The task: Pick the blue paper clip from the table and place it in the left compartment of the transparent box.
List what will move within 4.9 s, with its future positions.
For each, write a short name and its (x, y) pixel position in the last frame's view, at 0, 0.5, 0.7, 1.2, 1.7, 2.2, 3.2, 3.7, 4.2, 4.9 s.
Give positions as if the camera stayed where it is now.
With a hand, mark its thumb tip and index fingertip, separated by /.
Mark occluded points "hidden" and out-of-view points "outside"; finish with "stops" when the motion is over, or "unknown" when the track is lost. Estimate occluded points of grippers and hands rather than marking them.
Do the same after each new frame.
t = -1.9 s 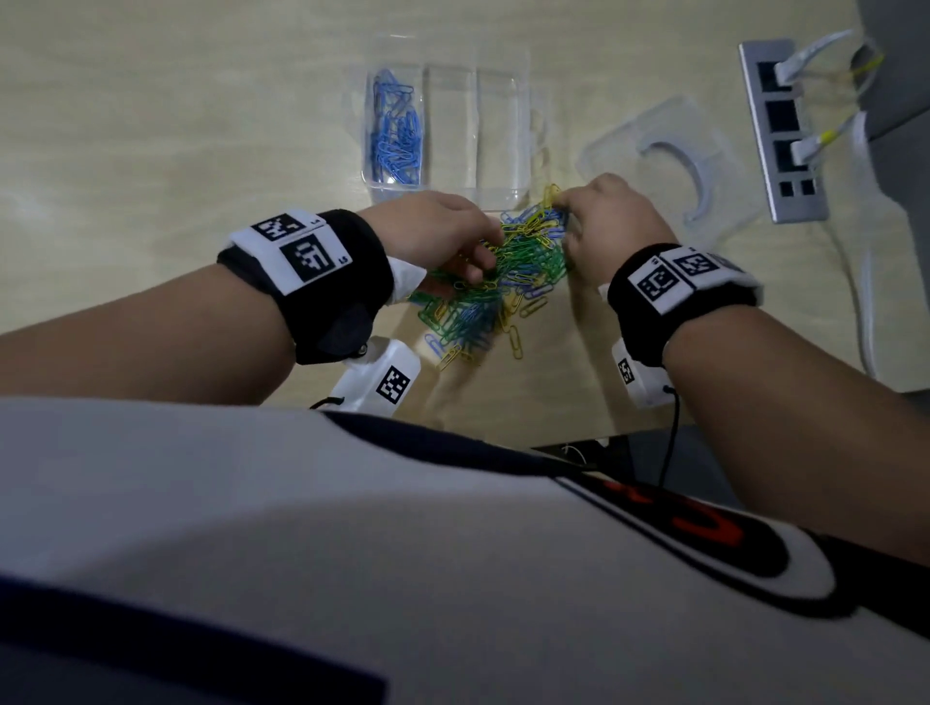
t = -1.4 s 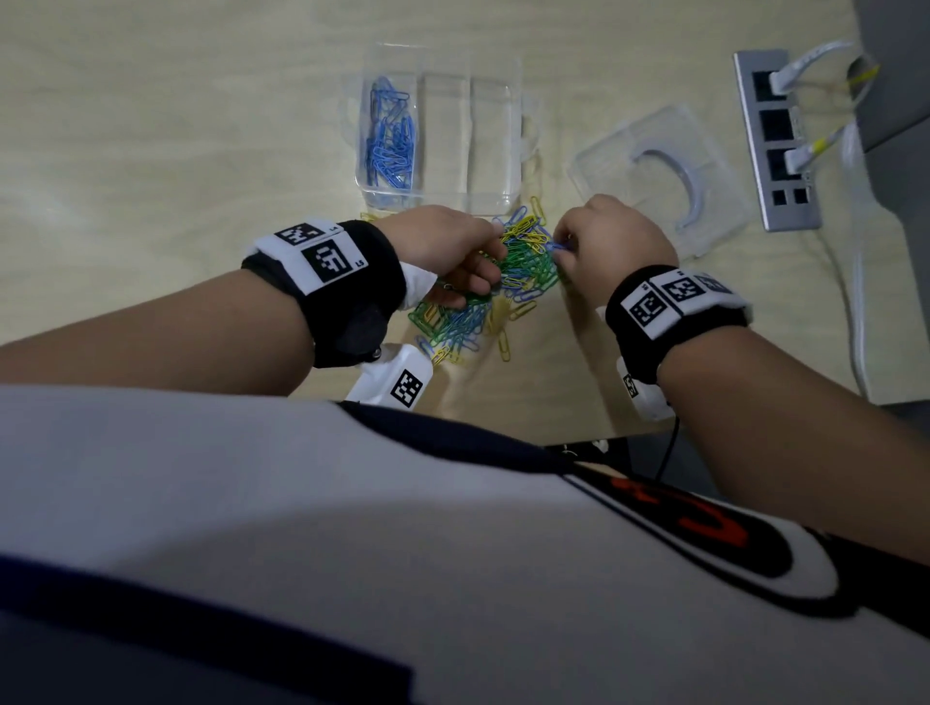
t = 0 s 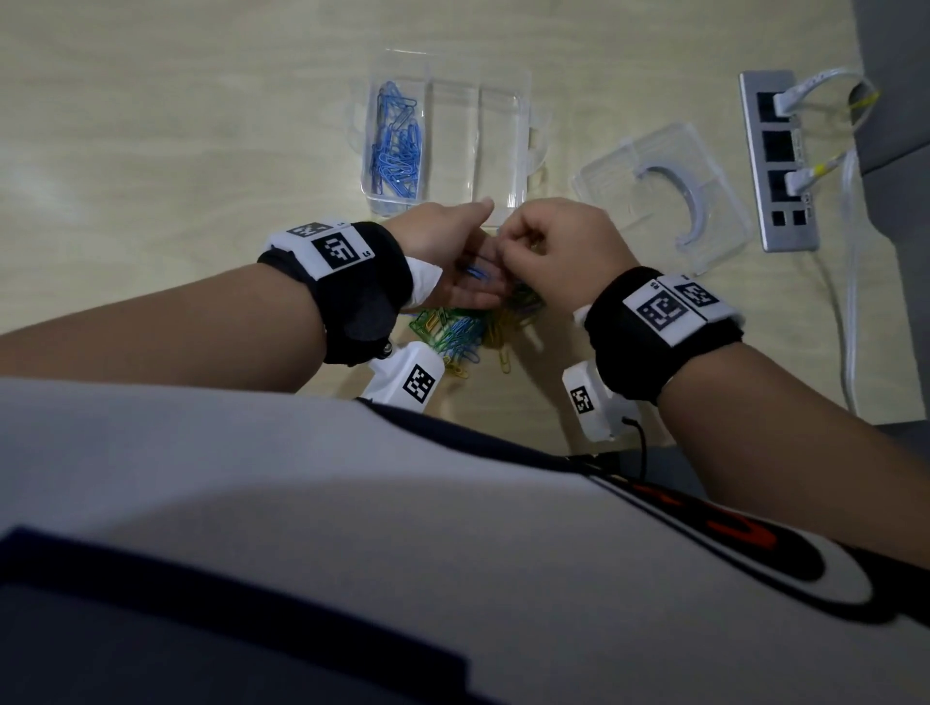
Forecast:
bunch of blue paper clips: (475, 272) (444, 274) (444, 276) (432, 272) (441, 269) (435, 267) stops
green paper clip: hidden hidden hidden hidden hidden hidden (439, 267) (444, 269) (437, 264) (447, 245)
left hand: (492, 202)/(511, 261) (463, 208)/(482, 268) (465, 209)/(483, 270) (450, 204)/(471, 264) (459, 203)/(477, 258) (447, 201)/(470, 262) (439, 196)/(472, 258) (439, 192)/(470, 253) (438, 203)/(467, 251) (445, 205)/(464, 246)
right hand: (508, 243)/(501, 247) (536, 220)/(533, 222) (505, 226)/(529, 231) (508, 239)/(516, 239) (462, 247)/(472, 254) (495, 249)/(512, 247) (509, 230)/(509, 224) (466, 232)/(479, 232) (449, 270)/(459, 264) (461, 237)/(458, 241)

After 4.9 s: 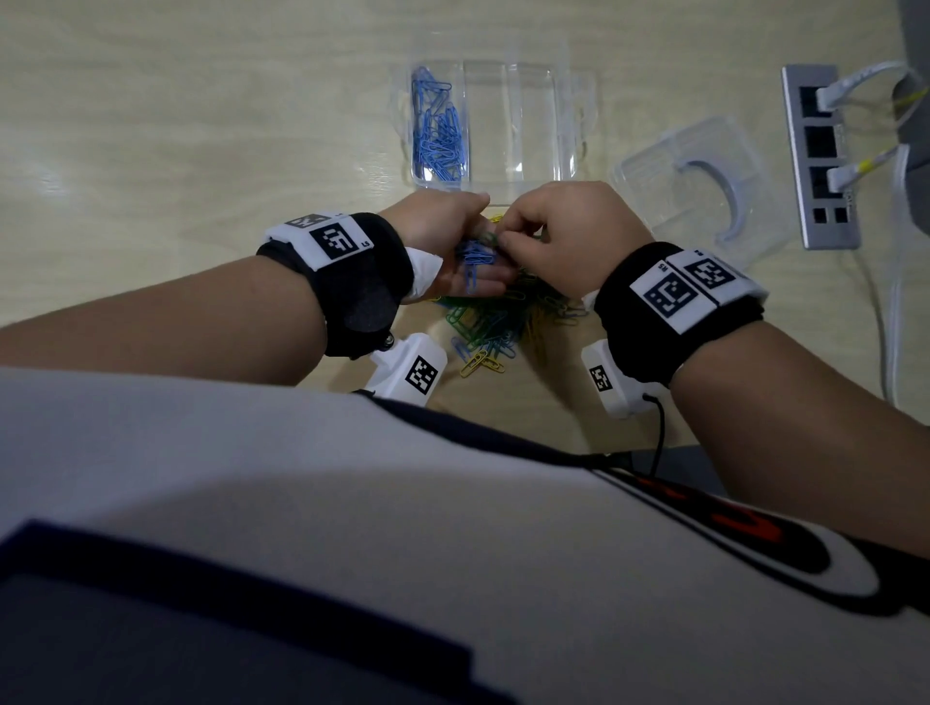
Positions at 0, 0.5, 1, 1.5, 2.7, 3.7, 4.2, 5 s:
bunch of blue paper clips: (477, 256) (476, 269) (489, 276) stops
green paper clip: (490, 237) (561, 209) stops
left hand: (489, 196)/(507, 237) (498, 210)/(515, 261) (518, 219)/(532, 272) (515, 210)/(534, 268) (512, 204)/(527, 253) (509, 187)/(527, 251) (511, 189)/(524, 241) (507, 192)/(522, 241)
right hand: (505, 228)/(500, 233) (634, 237)/(620, 246) (597, 257)/(598, 259) (616, 235)/(609, 247) (521, 243)/(524, 247) (518, 247)/(510, 246) (520, 242)/(508, 240) (504, 263)/(505, 261)

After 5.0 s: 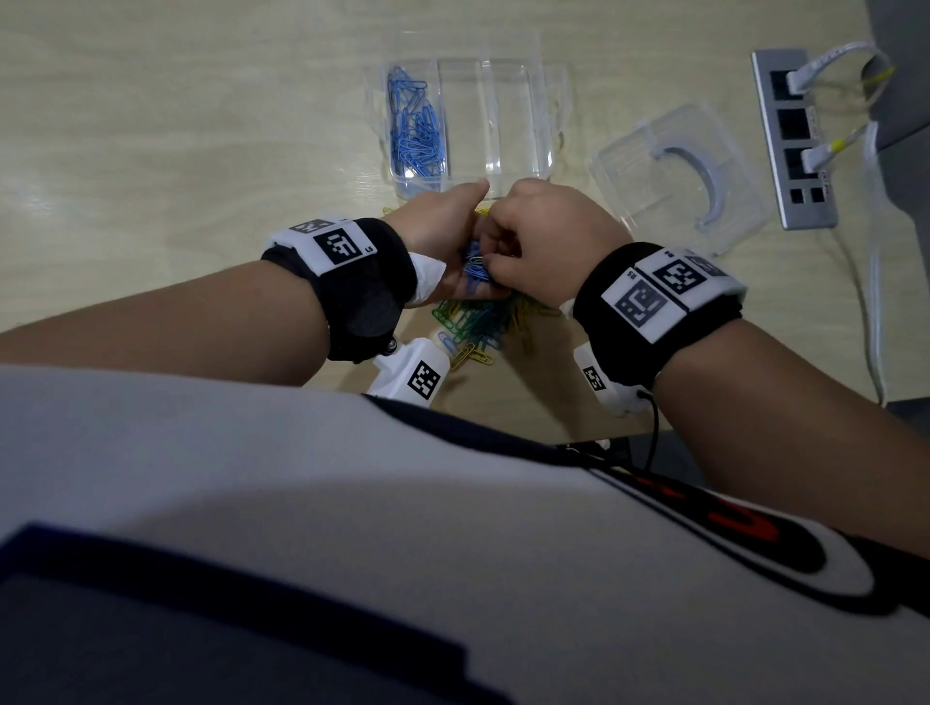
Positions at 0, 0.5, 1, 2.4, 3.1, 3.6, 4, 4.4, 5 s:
yellow paper clip: (478, 262) (486, 234) (505, 241) hidden hidden hidden hidden hidden hidden
left hand: (485, 184)/(503, 234) (496, 221)/(512, 231) (489, 226)/(502, 237) (492, 234)/(503, 253) (485, 220)/(499, 251) (485, 220)/(498, 253) stops
right hand: (486, 255)/(486, 253) (499, 234)/(497, 226) (511, 230)/(480, 228) (562, 255)/(572, 252) (529, 277)/(540, 250) (566, 235)/(566, 234) (555, 249)/(551, 254) stops

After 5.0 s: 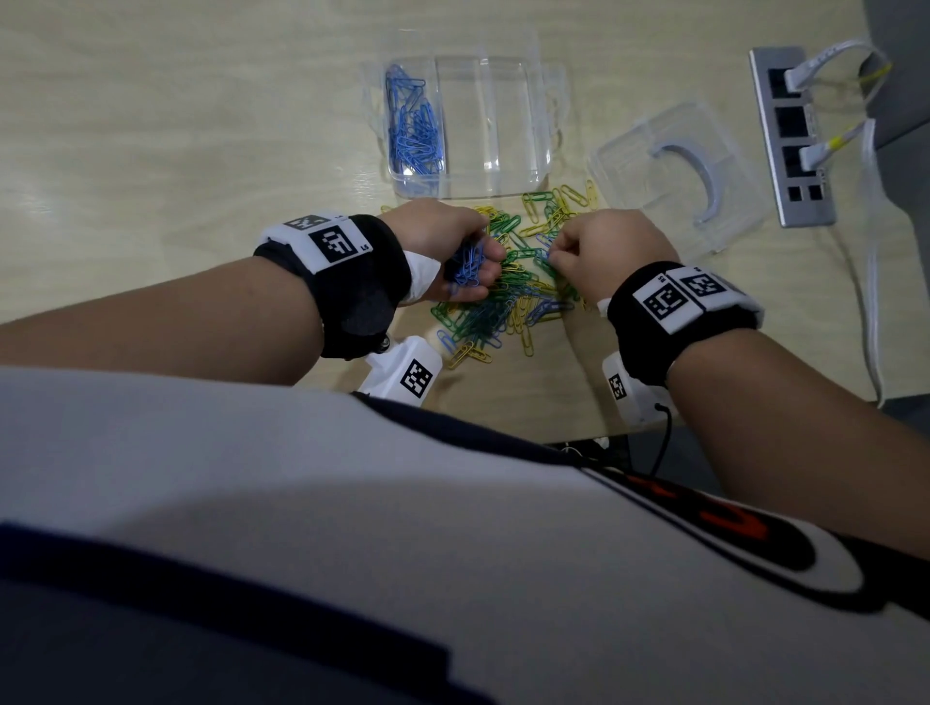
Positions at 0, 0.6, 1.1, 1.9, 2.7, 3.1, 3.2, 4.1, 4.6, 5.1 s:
bunch of blue paper clips: (468, 263) (469, 266) (467, 266) (476, 275) (481, 277) (474, 271) (476, 270) (478, 279) (475, 274) (482, 278)
right hand: (551, 247)/(552, 255) (562, 245)/(561, 245) (550, 250)/(555, 249) (539, 294)/(566, 291) (514, 245)/(517, 249) (549, 282)/(570, 284) (557, 278)/(570, 283) (502, 265)/(503, 264) (563, 248)/(565, 244) (504, 257)/(516, 269)

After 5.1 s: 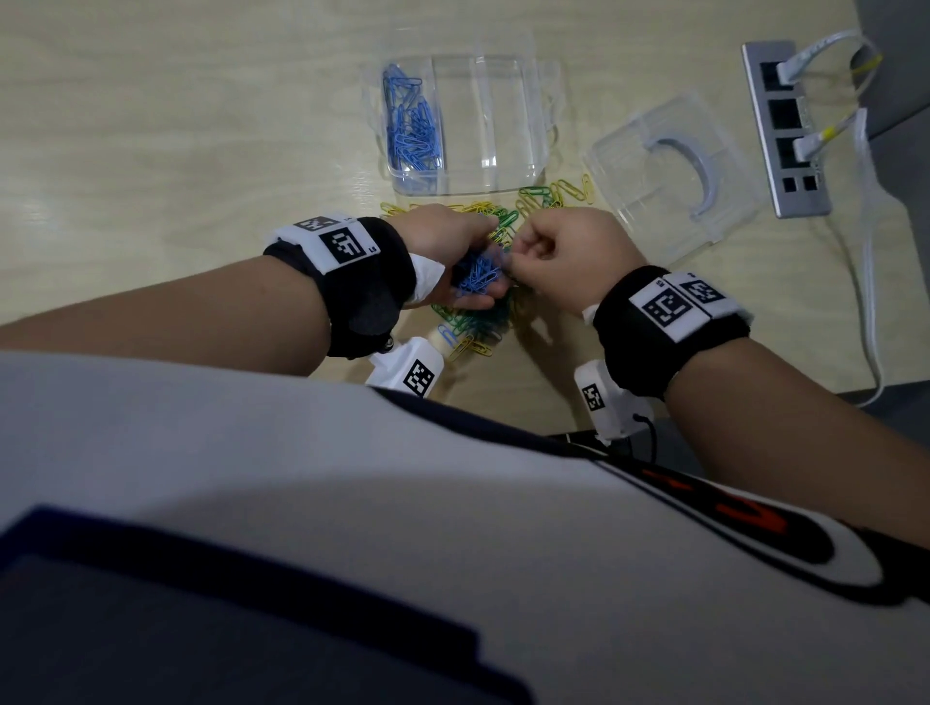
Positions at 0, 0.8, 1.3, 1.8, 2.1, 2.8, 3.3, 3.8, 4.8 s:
bunch of blue paper clips: (481, 272) (465, 269) (477, 256) (441, 262) (459, 268) (419, 256) (419, 268) (409, 277) (410, 279)
left hand: (497, 219)/(508, 258) (482, 217)/(497, 259) (489, 204)/(510, 245) (461, 210)/(475, 255) (479, 209)/(489, 247) (427, 204)/(449, 243) (431, 215)/(449, 255) (421, 224)/(438, 265) (423, 243)/(432, 250)
right hand: (503, 250)/(515, 261) (534, 282)/(542, 276) (564, 261)/(557, 263) (556, 267)/(561, 271) (479, 252)/(488, 257) (537, 269)/(527, 251) (492, 265)/(495, 259) (495, 266)/(494, 259) (427, 275)/(426, 269)

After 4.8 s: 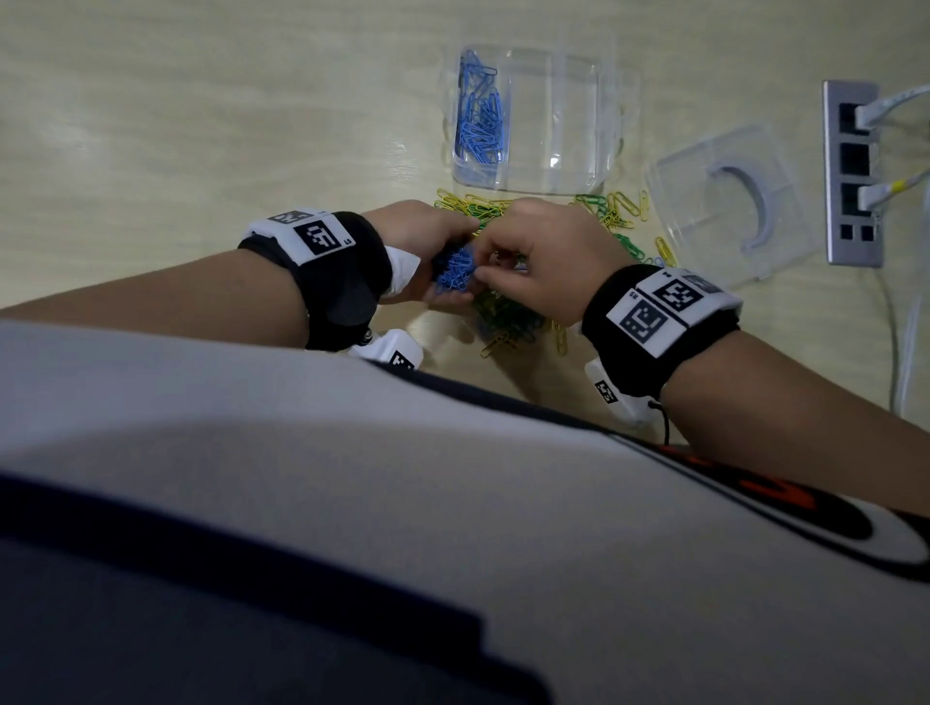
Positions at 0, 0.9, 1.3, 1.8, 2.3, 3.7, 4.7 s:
bunch of blue paper clips: (456, 269) (451, 268) (430, 265) (395, 263) (388, 267) (402, 254) (413, 260)
left hand: (476, 236)/(483, 244) (474, 230)/(481, 253) (447, 219)/(461, 256) (407, 218)/(421, 254) (401, 219)/(415, 256) (418, 209)/(429, 243) (430, 207)/(442, 250)
right hand: (478, 269)/(476, 263) (475, 234)/(474, 234) (517, 230)/(520, 236) (422, 315)/(429, 309) (415, 298)/(416, 296) (467, 255)/(468, 260) (507, 263)/(498, 258)

